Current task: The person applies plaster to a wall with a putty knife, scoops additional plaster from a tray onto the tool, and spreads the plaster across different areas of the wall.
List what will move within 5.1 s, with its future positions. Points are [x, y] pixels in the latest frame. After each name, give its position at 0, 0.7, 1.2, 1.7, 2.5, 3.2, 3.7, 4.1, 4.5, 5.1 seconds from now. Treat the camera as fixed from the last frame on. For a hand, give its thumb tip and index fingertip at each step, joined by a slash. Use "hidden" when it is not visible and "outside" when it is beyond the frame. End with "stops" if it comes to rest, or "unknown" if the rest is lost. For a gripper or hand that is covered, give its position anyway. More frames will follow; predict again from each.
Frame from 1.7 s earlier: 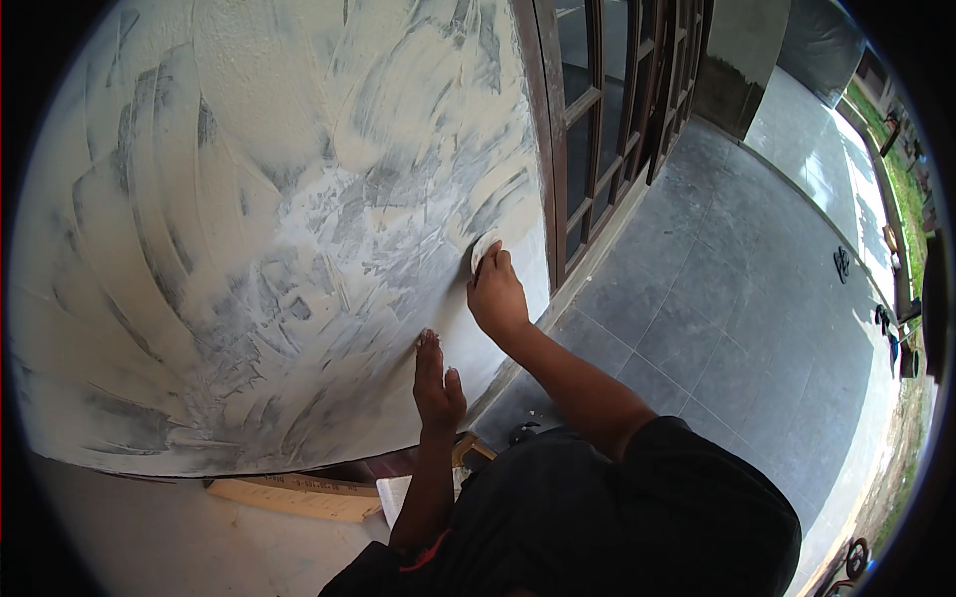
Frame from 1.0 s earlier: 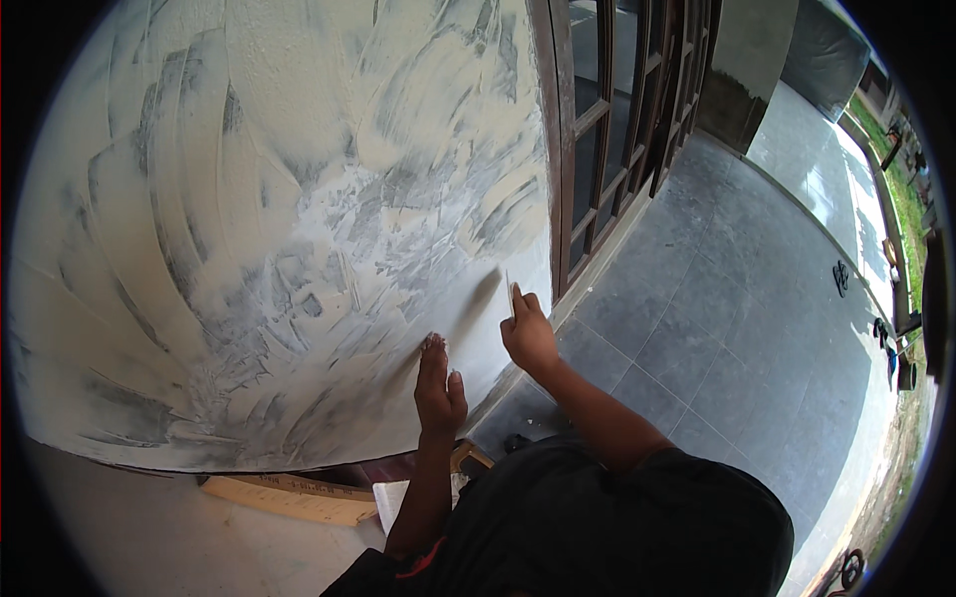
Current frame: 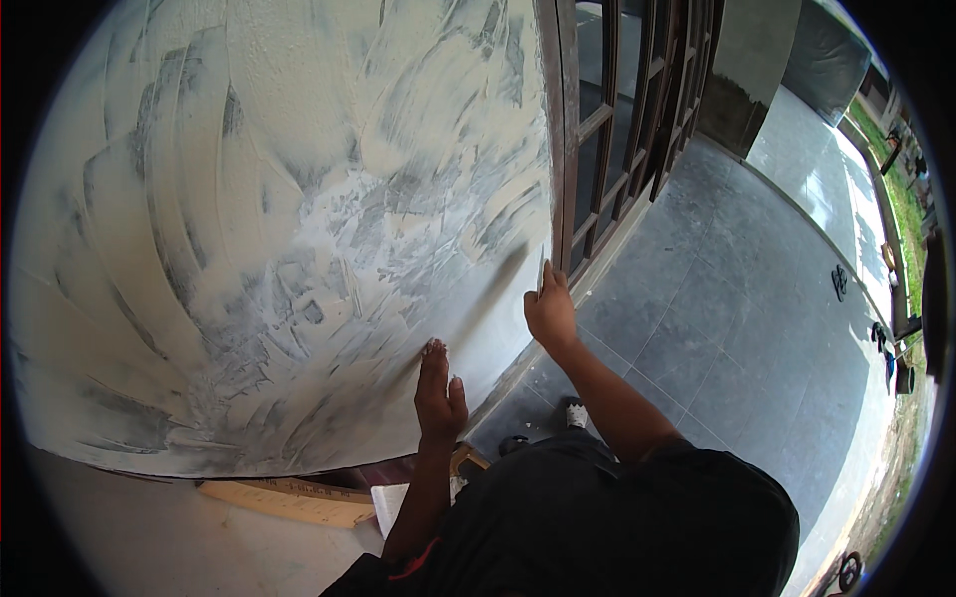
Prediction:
plaster-covered red putty knife: [542, 273] [509, 276] [528, 335] [520, 408] [508, 511] [457, 540] [467, 518] [467, 515] [470, 524] [465, 530]
right hand: [536, 295]/[548, 265] [499, 301]/[519, 269] [539, 351]/[528, 346] [533, 413]/[522, 411] [520, 514]/[510, 511] [462, 541]/[457, 534] [470, 516]/[470, 508] [470, 515]/[470, 509] [473, 523]/[473, 514] [464, 523]/[465, 515]

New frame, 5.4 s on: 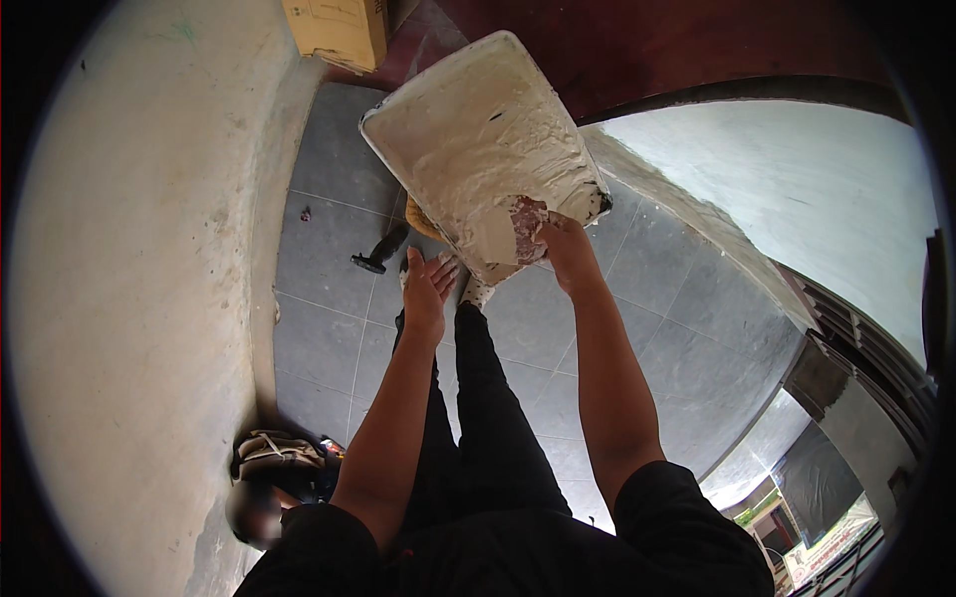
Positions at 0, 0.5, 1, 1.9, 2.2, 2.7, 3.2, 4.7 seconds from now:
plaster-covered red putty knife: [515, 230] [669, 283] [763, 357] [858, 359] [878, 348] [902, 329] [912, 336] hidden
left hand: [410, 249]/[448, 254] [385, 238]/[435, 243] [536, 101]/[520, 129] unknown
right hand: [539, 229]/[529, 223] [689, 300]/[679, 262] [743, 389]/[754, 359] [850, 373]/[854, 354] [873, 364]/[873, 340] [897, 339]/[896, 324] [909, 337]/[908, 331] [920, 313]/[926, 310]

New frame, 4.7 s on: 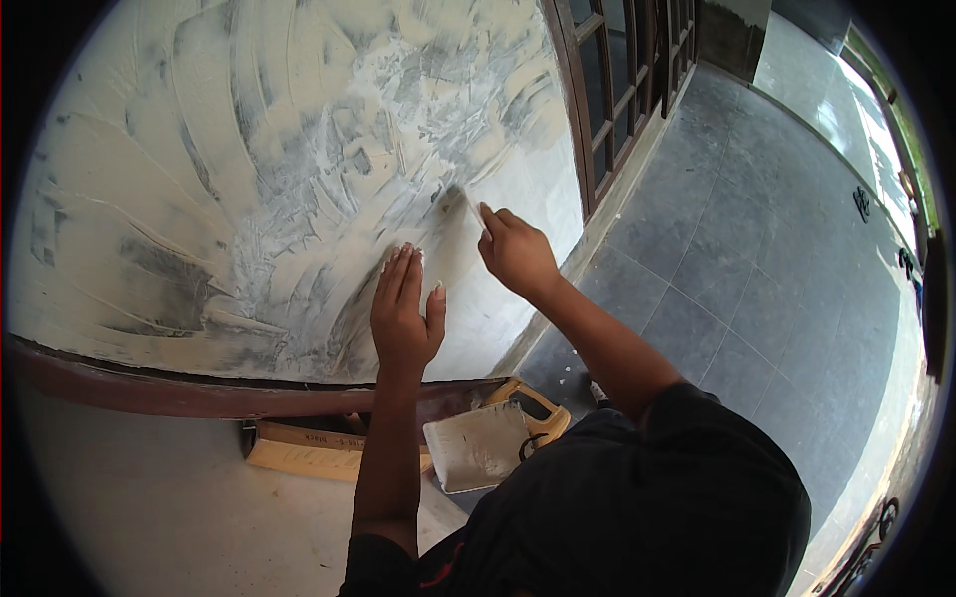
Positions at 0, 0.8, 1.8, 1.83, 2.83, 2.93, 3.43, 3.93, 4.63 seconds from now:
plaster-covered red putty knife: [476, 213] [480, 227] [549, 164] [539, 157] [454, 177] [424, 237] [443, 242] [461, 245] [475, 265]
left hand: [433, 289]/[417, 255] [417, 305]/[401, 274] [419, 331]/[405, 300] [420, 331]/[406, 300] [423, 331]/[408, 303] [416, 337]/[401, 309] [410, 347]/[397, 322] [404, 363]/[391, 340] [392, 390]/[380, 367]
right hand: [484, 239]/[484, 207] [486, 254]/[490, 224] [525, 215]/[533, 190] [516, 210]/[526, 185] [466, 198]/[479, 168] [444, 256]/[446, 221] [462, 260]/[459, 221] [470, 273]/[471, 234] [488, 273]/[470, 259]

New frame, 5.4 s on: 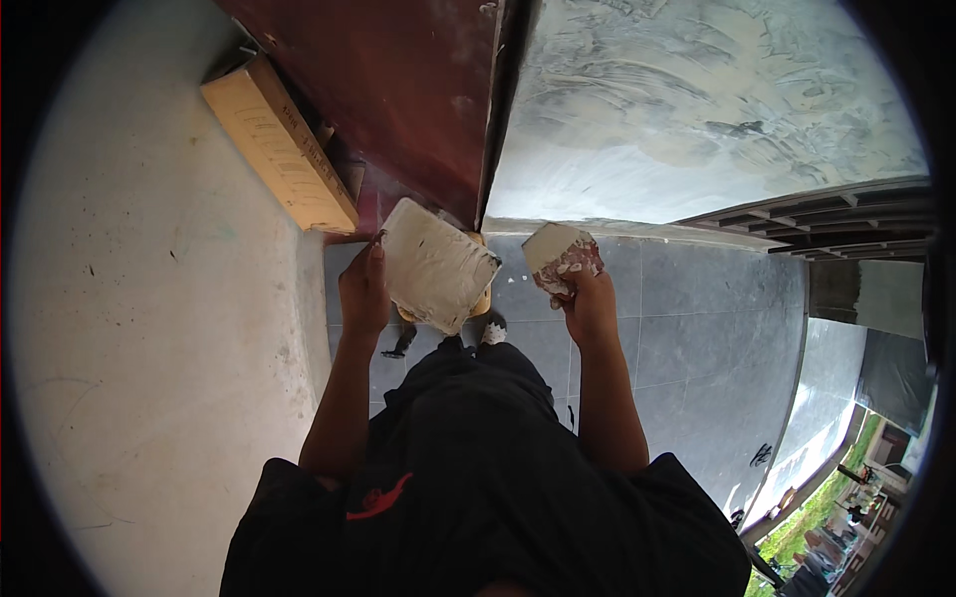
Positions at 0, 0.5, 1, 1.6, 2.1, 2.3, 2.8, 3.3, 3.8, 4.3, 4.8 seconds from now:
plaster-covered red putty knife: [562, 258] [474, 309] [439, 316] [434, 320] [434, 331] [441, 337] [443, 339] [426, 312] [426, 310] [414, 314] [457, 317]
left hand: [376, 247]/[386, 243] [388, 335]/[407, 335] [398, 321]/[424, 317] [385, 317]/[425, 313] [386, 318]/[425, 312] [385, 320]/[425, 312] [387, 326]/[423, 318] stops
right hand: [568, 268]/[556, 258] [481, 321]/[484, 316] [444, 325]/[442, 307] [437, 335]/[437, 320] [442, 349]/[438, 334] [453, 350]/[448, 336] [456, 342]/[450, 336] [435, 312]/[437, 306] [435, 317]/[435, 311] [427, 322]/[427, 317] [466, 317]/[468, 310]

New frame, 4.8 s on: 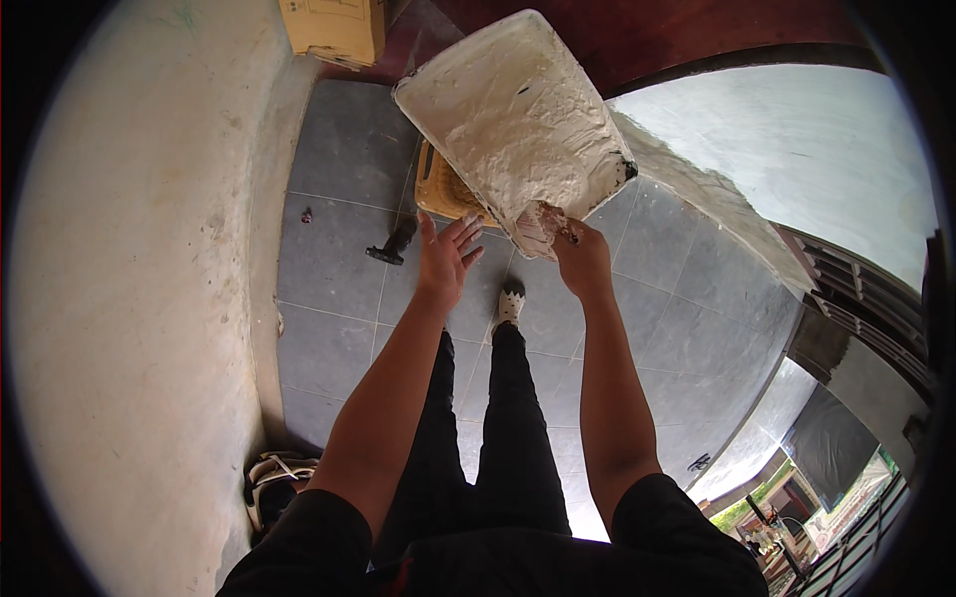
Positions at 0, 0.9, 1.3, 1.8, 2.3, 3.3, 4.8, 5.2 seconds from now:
plaster-covered red putty knife: [541, 228] [510, 186] [531, 188] [720, 254] [865, 257] hidden hidden hidden
left hand: [418, 213]/[474, 215] [433, 214]/[489, 217] [421, 213]/[477, 217] [425, 238]/[508, 235] unknown
right hand: [561, 234]/[560, 223] [528, 185]/[524, 171] [551, 190]/[543, 185] [737, 276]/[722, 232] [863, 281]/[865, 246] unknown

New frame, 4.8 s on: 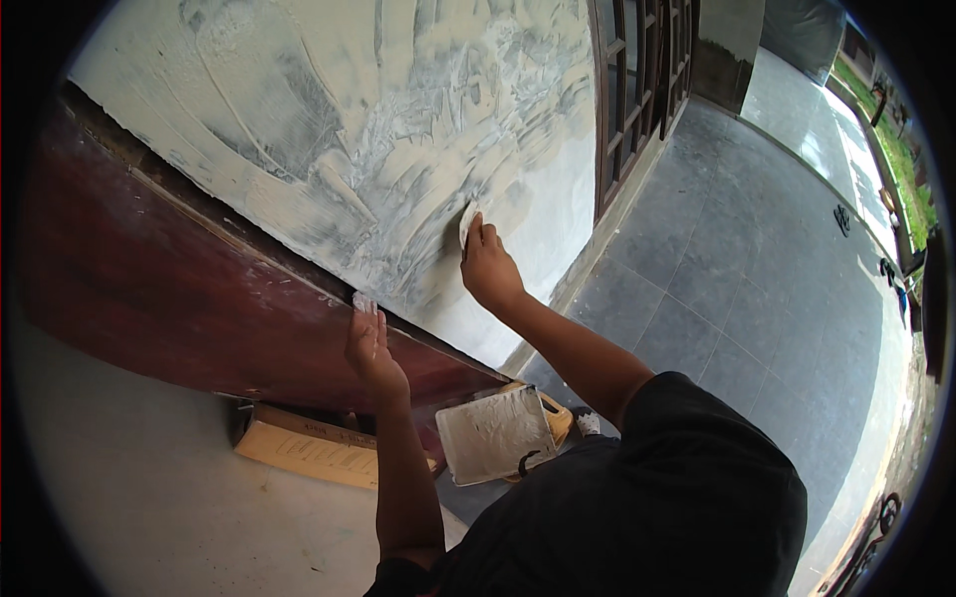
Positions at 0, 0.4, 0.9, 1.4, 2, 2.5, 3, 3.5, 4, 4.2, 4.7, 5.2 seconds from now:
plaster-covered red putty knife: [469, 225] [518, 166] [516, 183] [505, 220] [512, 178] [510, 204] [491, 255] [479, 282] [433, 254] [486, 236] [492, 213] [479, 266]
right hand: [477, 249]/[483, 214] [514, 198]/[524, 175] [509, 216]/[519, 191] [498, 252]/[506, 225] [497, 215]/[510, 193] [496, 239]/[503, 229] [492, 278]/[500, 266] [480, 308]/[486, 289] [446, 280]/[450, 243] [488, 263]/[491, 233] [500, 246]/[500, 220] [482, 291]/[485, 261]

